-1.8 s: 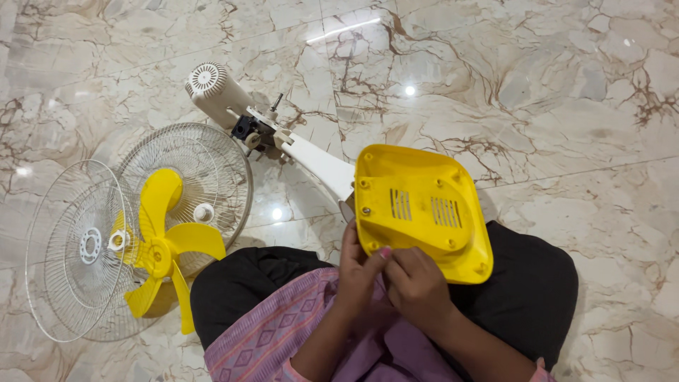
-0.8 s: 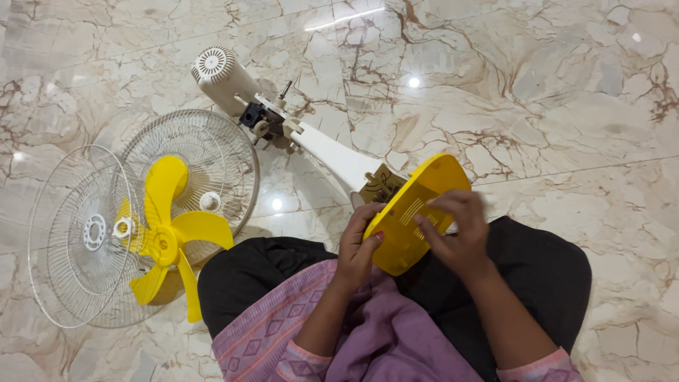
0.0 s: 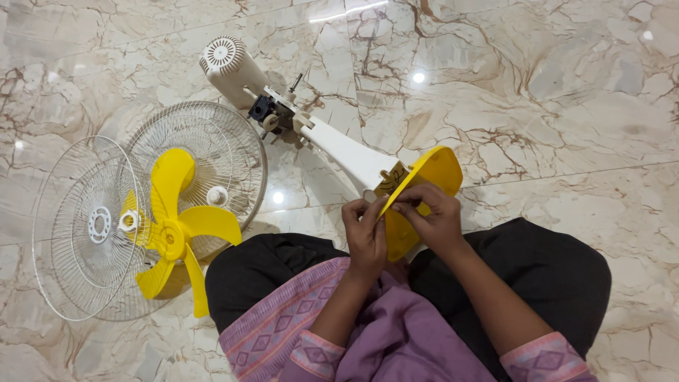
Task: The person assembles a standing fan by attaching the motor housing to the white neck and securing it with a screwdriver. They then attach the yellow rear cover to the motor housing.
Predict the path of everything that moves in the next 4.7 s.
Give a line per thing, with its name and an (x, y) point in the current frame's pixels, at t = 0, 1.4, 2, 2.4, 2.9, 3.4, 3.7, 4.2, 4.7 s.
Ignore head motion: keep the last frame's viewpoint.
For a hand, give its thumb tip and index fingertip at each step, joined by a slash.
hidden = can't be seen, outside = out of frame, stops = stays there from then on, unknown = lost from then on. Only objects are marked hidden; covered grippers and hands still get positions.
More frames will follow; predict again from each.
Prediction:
left hand: (381, 217)/(385, 196) (405, 248)/(392, 226) (387, 210)/(351, 177) (381, 218)/(355, 174) (401, 225)/(393, 198) (388, 224)/(392, 202) (388, 230)/(390, 209) (403, 237)/(395, 216) (397, 202)/(351, 177)
right hand: (396, 204)/(400, 196) (414, 217)/(421, 201) (402, 210)/(410, 197) (399, 202)/(408, 190) (414, 193)/(421, 181) (417, 196)/(421, 190) (414, 201)/(418, 192) (427, 204)/(421, 191) (430, 201)/(424, 191)

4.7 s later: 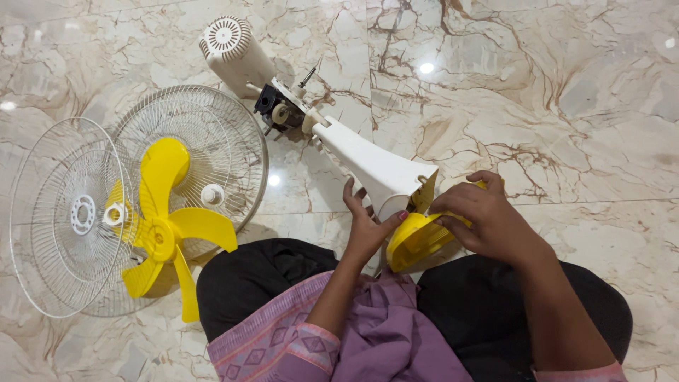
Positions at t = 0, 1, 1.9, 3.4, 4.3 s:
yellow plastic fan cover: (433, 231) (418, 222) (414, 229) (419, 254) (390, 232)
white fan neck with motor: (353, 153) (354, 150) (361, 157) (325, 152) (335, 158)
left hand: (403, 213)/(355, 179) (392, 207)/(359, 174) (363, 200)/(364, 181) (334, 199)/(329, 173) (351, 211)/(342, 176)
right hand: (440, 223)/(435, 212) (440, 223)/(429, 213) (440, 220)/(439, 209) (437, 310)/(434, 310) (410, 234)/(412, 235)

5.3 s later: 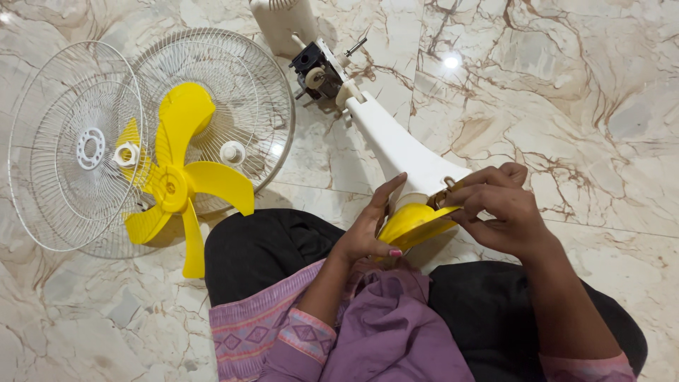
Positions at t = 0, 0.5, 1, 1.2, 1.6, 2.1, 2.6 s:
yellow plastic fan cover: (426, 224) (427, 221) (431, 213) (432, 211) (430, 209) (430, 204) (434, 201)
white fan neck with motor: (383, 136) (385, 135) (385, 133) (386, 128) (385, 123) stops
left hand: (398, 255)/(402, 177) (398, 257)/(403, 180) (420, 249)/(410, 176) (423, 245)/(425, 188) (412, 242)/(428, 187) (419, 234)/(428, 186) (419, 211)/(428, 184)
right hand: (453, 215)/(471, 220) (454, 208)/(476, 211) (456, 204)/(471, 205) (457, 201)/(479, 205) (453, 199)/(480, 203) (450, 201)/(477, 204) (450, 201)/(471, 199)

